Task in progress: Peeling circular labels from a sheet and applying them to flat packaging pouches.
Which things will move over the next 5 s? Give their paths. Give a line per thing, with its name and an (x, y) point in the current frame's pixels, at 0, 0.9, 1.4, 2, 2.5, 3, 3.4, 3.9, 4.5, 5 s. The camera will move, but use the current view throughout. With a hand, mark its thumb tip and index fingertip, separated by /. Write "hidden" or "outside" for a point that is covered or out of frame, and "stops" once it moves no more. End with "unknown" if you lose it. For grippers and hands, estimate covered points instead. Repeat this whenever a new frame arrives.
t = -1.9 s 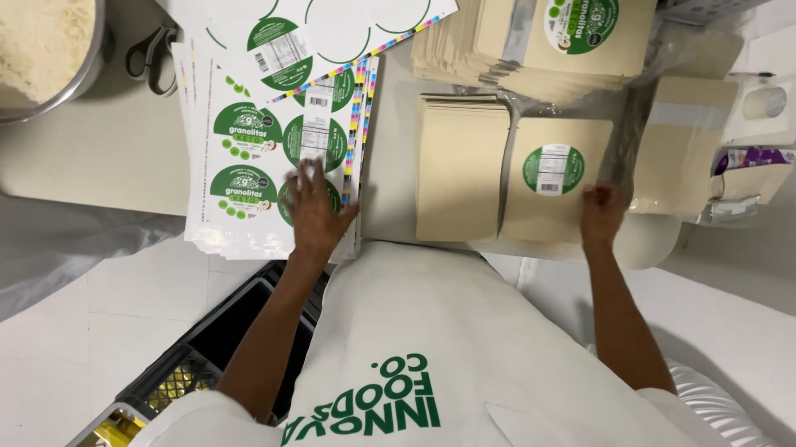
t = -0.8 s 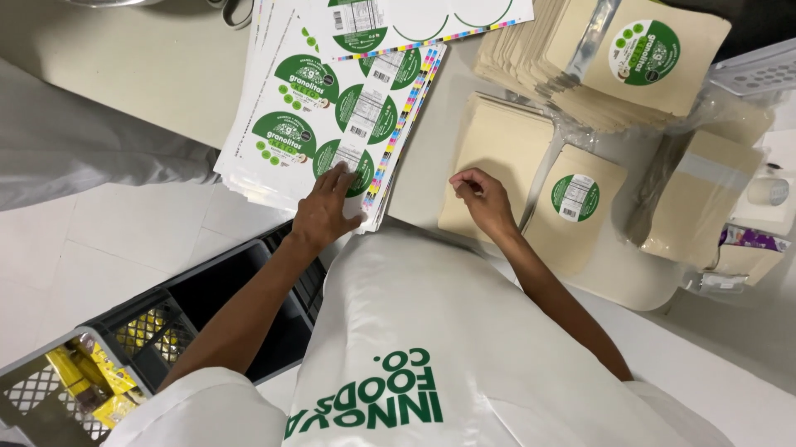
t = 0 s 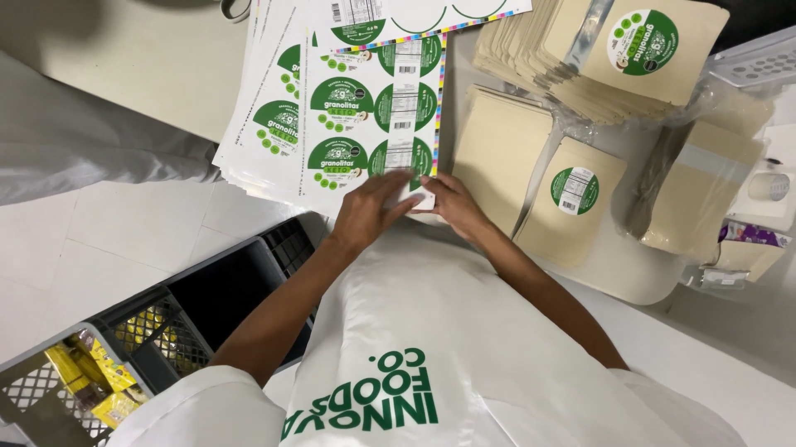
white sheet of round green labels: (371, 114) (424, 122) (422, 129) (443, 119) (451, 117) (460, 95) (467, 86) (450, 90) (484, 6) outside
round green nutrition label: (400, 163) (539, 234) (542, 325) stops
round green nutrition label: (405, 107) (455, 122) (446, 132) (400, 88) (408, 266) stops
round green nutrition label: (409, 56) (453, 59) (458, 71) (477, 48) (491, 48) (510, 26) outside (494, 11) outside (368, 30)
left hand: (418, 201)/(415, 177) (521, 259)/(533, 250) (456, 164)/(456, 142) (361, 88)/(366, 86) (430, 164)/(438, 114) (500, 103)/(509, 35) (499, 93)/outside (474, 67)/(484, 34) outside (352, 49)/(345, 22)
right hand: (421, 173)/(410, 177) (488, 193)/(482, 188) (451, 174)/(453, 153) (483, 173)/(483, 160) (483, 122)/(498, 107) (504, 81)/(505, 69) (499, 49)/(496, 51) (484, 57)/(480, 63) outside/(553, 12) (463, 19)/(423, 60)

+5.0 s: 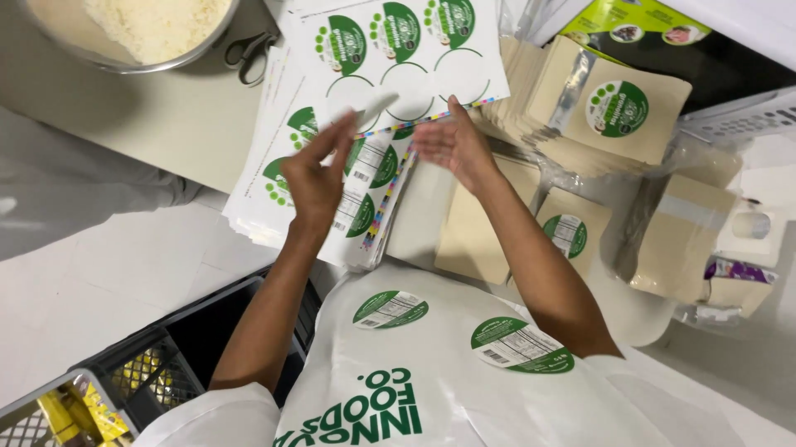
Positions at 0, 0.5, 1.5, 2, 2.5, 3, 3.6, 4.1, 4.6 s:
round green nutrition label: (522, 345) (522, 345) (522, 345) (522, 345) (522, 345) (522, 345) (522, 345) (522, 345) (586, 364)
round green nutrition label: (391, 309) (391, 309) (391, 309) (391, 309) (423, 306) (484, 217) (484, 208) (502, 212) (569, 244)
round green nutrition label: (371, 114) (490, 221) (496, 205) (550, 223) (574, 234) (576, 235) (576, 235) (576, 235) hidden
flat kraft pouch: (485, 221) (485, 221) (493, 216) (550, 234) (573, 249) (579, 245) (579, 245) (579, 245) hidden
flat kraft pouch: hidden hidden hidden (491, 213) (491, 213) (491, 213) (495, 213) (509, 220) (570, 248)
left hand: (357, 132)/(352, 113) (467, 199)/(461, 205) (473, 173)/(485, 161) (455, 262)/(429, 265) (448, 293)/(442, 281) (487, 190)/(484, 192) (473, 168)/(481, 158) (504, 177)/(497, 165) (588, 335)/(566, 325)
right hand: (453, 98)/(419, 128) (514, 213)/(499, 223) (475, 253)/(475, 225) (583, 256)/(580, 257) (556, 235)/(556, 231) (524, 202)/(520, 219) (493, 201)/(505, 185) (523, 241)/(534, 235) (575, 257)/(590, 255)

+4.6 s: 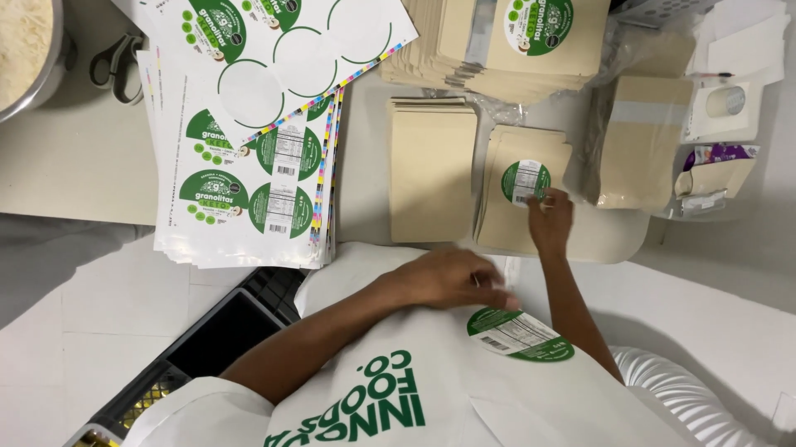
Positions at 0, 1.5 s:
round green nutrition label: (520, 335) (431, 164)
left hand: (516, 306)/(506, 291) (400, 135)/(405, 116)
right hand: (530, 197)/(546, 191) (416, 208)/(409, 183)

